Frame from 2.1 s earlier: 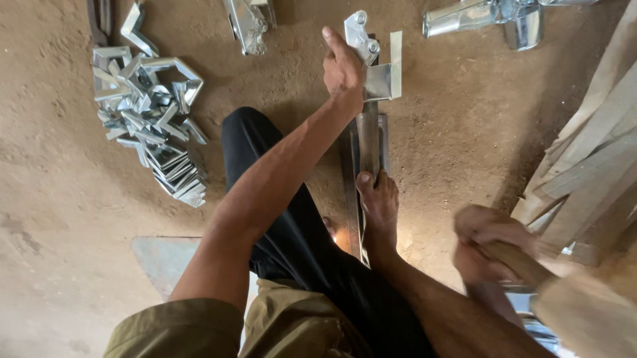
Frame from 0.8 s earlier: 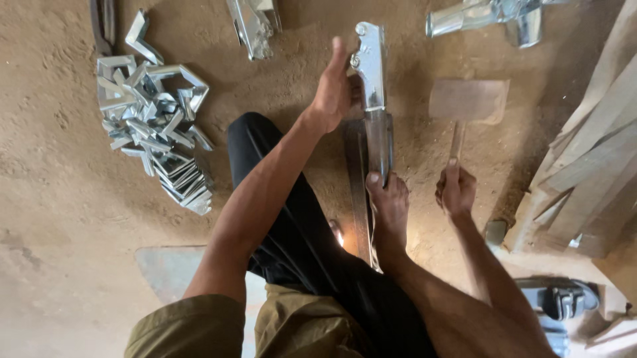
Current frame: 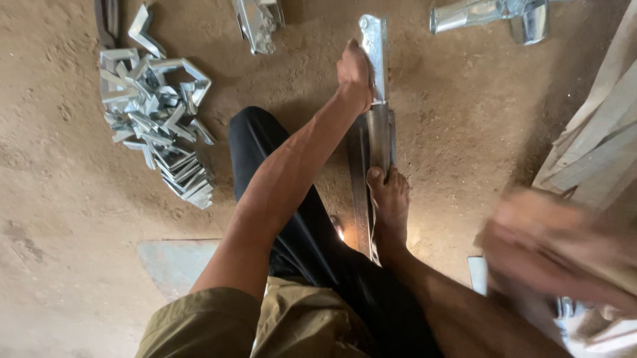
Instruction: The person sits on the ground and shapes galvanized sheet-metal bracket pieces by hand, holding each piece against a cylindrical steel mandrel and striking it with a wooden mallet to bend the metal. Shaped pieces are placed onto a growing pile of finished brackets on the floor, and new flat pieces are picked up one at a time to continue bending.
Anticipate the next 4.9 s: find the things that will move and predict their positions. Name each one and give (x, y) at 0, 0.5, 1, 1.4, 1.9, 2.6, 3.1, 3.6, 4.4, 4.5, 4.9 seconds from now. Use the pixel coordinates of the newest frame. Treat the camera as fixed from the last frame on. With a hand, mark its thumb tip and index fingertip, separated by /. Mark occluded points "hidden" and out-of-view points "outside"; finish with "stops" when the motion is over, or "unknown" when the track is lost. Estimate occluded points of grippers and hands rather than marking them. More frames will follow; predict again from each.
wooden mallet: (587, 264) (471, 134) (474, 118) (418, 90) (447, 102) (443, 145) (566, 104) (537, 87) (453, 77) (469, 41) (468, 98)
galvanized sheet-metal bracket: (374, 60) (374, 60) (373, 61) (374, 60) (377, 23) hidden hidden hidden hidden hidden hidden
galvanized sheet-metal bracket: (259, 22) (259, 22) (259, 22) (259, 22) (259, 22) (254, 3) (378, 97) (378, 96) (374, 80) (375, 78) (372, 90)
left hand: (351, 44)/(367, 59) (348, 41)/(364, 59) (342, 33)/(400, 48) (353, 28)/(387, 57) outside/(396, 8) (263, 23)/outside (380, 60)/(353, 55) (331, 20)/(343, 54) outside/(397, 22) outside/(405, 18) (374, 30)/(374, 31)
right hand: (522, 214)/(490, 221) (438, 173)/(425, 182) (459, 179)/(444, 194) (443, 164)/(426, 172) (433, 155)/(422, 175) (439, 188)/(433, 204) (497, 167)/(483, 166) (473, 145)/(465, 134) (445, 115)/(432, 134) (450, 105)/(430, 129) (451, 139)/(435, 167)

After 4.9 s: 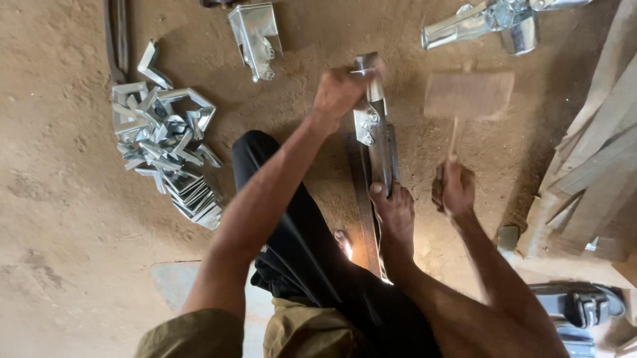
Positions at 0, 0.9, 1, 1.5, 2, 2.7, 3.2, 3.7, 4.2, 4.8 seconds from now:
wooden mallet: (466, 107) (559, 150) (613, 248) (450, 108) (455, 105) (584, 194) (462, 143) (452, 128) (433, 97) (441, 147)
galvanized sheet-metal bracket: (369, 107) (378, 77) (379, 77) (374, 77) (373, 73) (373, 77) (373, 79) (369, 79) (375, 80) outside
left hand: (368, 50)/(369, 50) (337, 59)/(334, 72) (334, 58)/(346, 73) (341, 57)/(373, 71) (351, 48)/(395, 63) (346, 51)/(386, 68) (353, 64)/(366, 78) (344, 53)/(383, 63) (351, 47)/(388, 72) outside
right hand: (452, 149)/(439, 177) (501, 204)/(479, 217) (486, 206)/(467, 218) (451, 162)/(438, 185) (446, 135)/(435, 158) (476, 201)/(464, 203) (450, 186)/(441, 189) (442, 180)/(435, 195) (443, 168)/(436, 170) (433, 179)/(435, 203)

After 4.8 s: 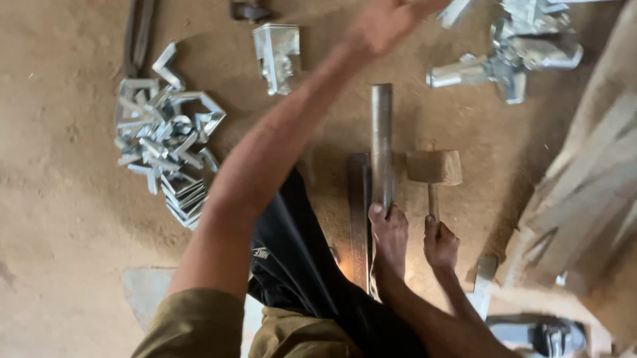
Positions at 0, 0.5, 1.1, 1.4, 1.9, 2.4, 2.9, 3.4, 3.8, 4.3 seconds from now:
wooden mallet: (434, 177) (439, 190) (499, 202) (549, 207) (427, 112) (491, 138) (475, 179) (457, 159) (548, 271) (487, 150)
galvanized sheet-metal bracket: (277, 57) (271, 69) (382, 145) (378, 139) (373, 131) (380, 124) (385, 80) (385, 106) (383, 109) (375, 108)
left hand: outside (290, 77)/(235, 37) (338, 77)/(350, 101) (335, 66)/(351, 88) (341, 55)/(385, 79) (347, 52)/(401, 74) (386, 98)/(395, 69) (354, 80)/(345, 90) (340, 80)/(360, 103) (349, 77)/(391, 97)
right hand: (425, 207)/(425, 229) (432, 222)/(425, 238) (455, 209)/(439, 200) (459, 187)/(451, 185) (433, 156)/(424, 173) (448, 154)/(425, 170) (459, 212)/(441, 232) (449, 207)/(437, 223) (455, 220)/(442, 235) (446, 194)/(432, 208)

